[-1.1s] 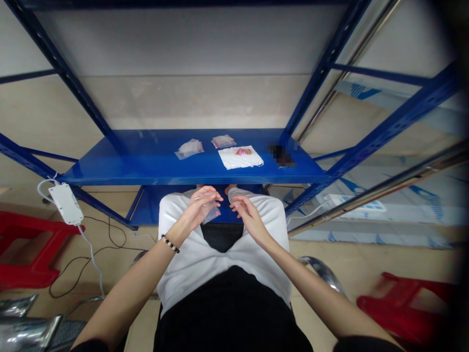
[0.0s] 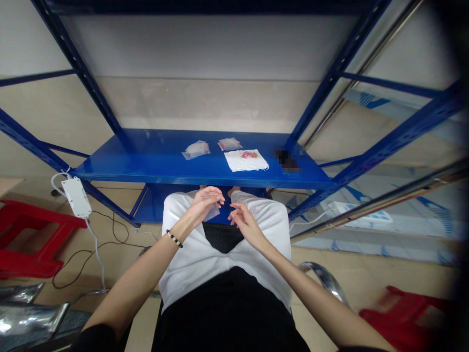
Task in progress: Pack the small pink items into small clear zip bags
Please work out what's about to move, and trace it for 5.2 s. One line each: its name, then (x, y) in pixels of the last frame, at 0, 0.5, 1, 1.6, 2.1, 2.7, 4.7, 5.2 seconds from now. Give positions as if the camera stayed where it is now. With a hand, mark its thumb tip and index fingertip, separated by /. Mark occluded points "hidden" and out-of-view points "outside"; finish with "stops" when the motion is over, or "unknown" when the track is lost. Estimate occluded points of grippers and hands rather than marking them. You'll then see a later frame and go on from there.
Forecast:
small clear zip bag: (211, 210) (211, 206) (214, 208) (209, 204) (217, 215) (221, 227) (218, 215) (216, 213)
small pink item: hidden hidden hidden (247, 155) (235, 208) (230, 212) hidden hidden
left hand: (222, 197)/(221, 193) (217, 192)/(218, 189) (219, 188)/(219, 187) (213, 185)/(216, 185) (227, 200)/(230, 199) (237, 218)/(238, 214) (225, 195)/(227, 197) (226, 195)/(224, 198)
right hand: (232, 213)/(230, 207) (234, 210)/(233, 203) (254, 154)/(252, 155) (249, 154)/(249, 156) (239, 206)/(239, 205) (231, 211)/(231, 211) (260, 164)/(257, 167) (255, 153)/(254, 155)

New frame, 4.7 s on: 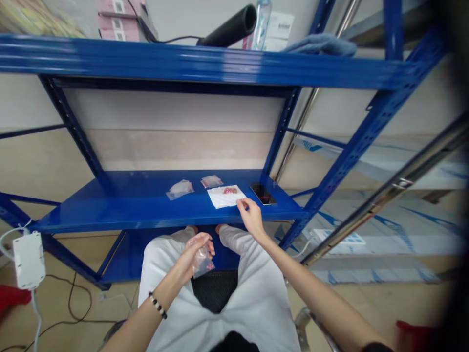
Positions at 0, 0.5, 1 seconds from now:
right hand: (238, 202)/(236, 204) (234, 190)/(233, 192) (234, 188)/(233, 190)

